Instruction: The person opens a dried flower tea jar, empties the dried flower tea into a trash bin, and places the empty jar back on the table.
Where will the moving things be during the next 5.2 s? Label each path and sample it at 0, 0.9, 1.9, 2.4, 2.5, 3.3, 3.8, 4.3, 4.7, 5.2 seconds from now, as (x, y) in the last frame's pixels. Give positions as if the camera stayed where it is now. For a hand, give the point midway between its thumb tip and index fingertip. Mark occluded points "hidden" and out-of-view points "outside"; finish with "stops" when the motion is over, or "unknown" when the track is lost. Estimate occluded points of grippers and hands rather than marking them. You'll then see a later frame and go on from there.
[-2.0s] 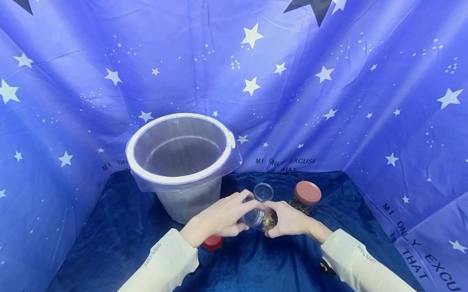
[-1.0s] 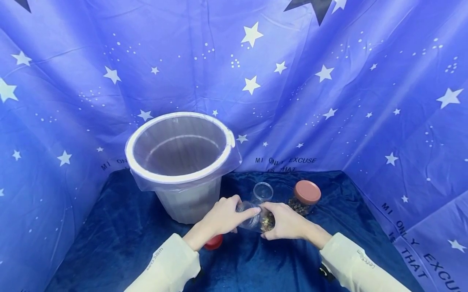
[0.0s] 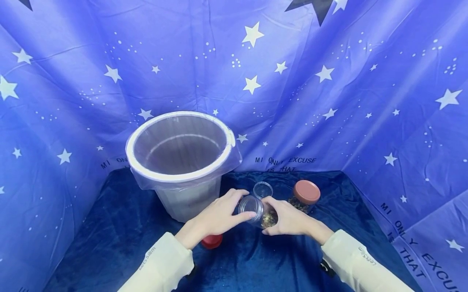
clear plastic jar of dried flower tea: (263, 213) (266, 215) (265, 216) (264, 215) (264, 214) (264, 212) (271, 208) (275, 203) (277, 200) (279, 199)
clear round plastic lid: (249, 208) (253, 210) (252, 212) (250, 210) (249, 208) (249, 207) (243, 203) (237, 199) (232, 202) (227, 210)
left hand: (257, 203) (262, 216) (264, 213) (260, 209) (260, 209) (257, 204) (253, 200) (249, 198) (245, 200) (238, 208)
right hand: (266, 220) (270, 222) (268, 221) (267, 220) (267, 219) (267, 218) (276, 214) (281, 211) (282, 209) (283, 207)

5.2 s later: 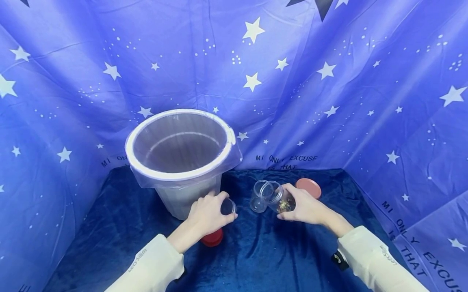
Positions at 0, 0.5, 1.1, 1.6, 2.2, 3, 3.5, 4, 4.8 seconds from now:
clear round plastic lid: (227, 208) (217, 217) (206, 226) (192, 231) (185, 234) (185, 238) stops
left hand: (238, 206) (229, 217) (217, 226) (202, 233) (196, 236) (193, 242) stops

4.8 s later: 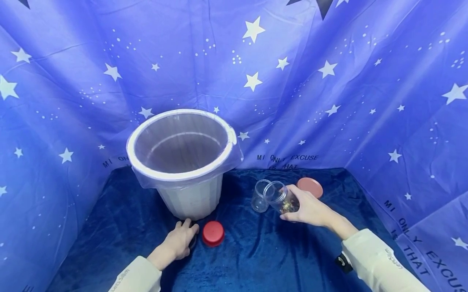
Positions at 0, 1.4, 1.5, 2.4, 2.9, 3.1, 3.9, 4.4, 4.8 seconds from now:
clear plastic jar of dried flower tea: (283, 198) (285, 197) (285, 198) (286, 195) (285, 194) (286, 193) (288, 186) stops
left hand: (195, 244) (203, 241) (204, 239) (200, 217) (174, 210) (166, 204) (136, 168) (123, 148) (122, 131)
right hand: (286, 206) (290, 205) (289, 206) (291, 203) (290, 202) (290, 201) (291, 193) (292, 189) (292, 189)

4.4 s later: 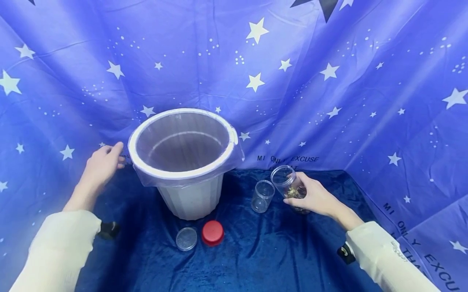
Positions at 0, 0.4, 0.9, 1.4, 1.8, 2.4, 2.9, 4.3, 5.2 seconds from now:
clear plastic jar of dried flower tea: (289, 184) (288, 184) (289, 184) (289, 183) (291, 178) (290, 168) (289, 150) (272, 120) (252, 118)
left hand: (125, 146) (125, 129) (135, 127) (143, 139) (139, 142) stops
right hand: (293, 190) (292, 190) (292, 189) (292, 188) (295, 185) (296, 177) (296, 156) (281, 126) (265, 120)

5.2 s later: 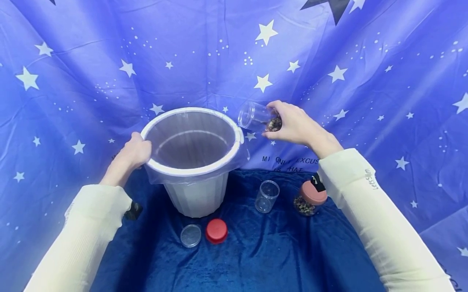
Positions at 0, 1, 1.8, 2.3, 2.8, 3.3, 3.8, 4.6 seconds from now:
clear plastic jar of dried flower tea: (260, 118) (247, 128) (242, 130) (242, 131) (238, 131) (238, 131) (242, 129) (242, 129)
right hand: (272, 120) (258, 127) (252, 126) (251, 127) (250, 126) (249, 127) (254, 130) (256, 128)

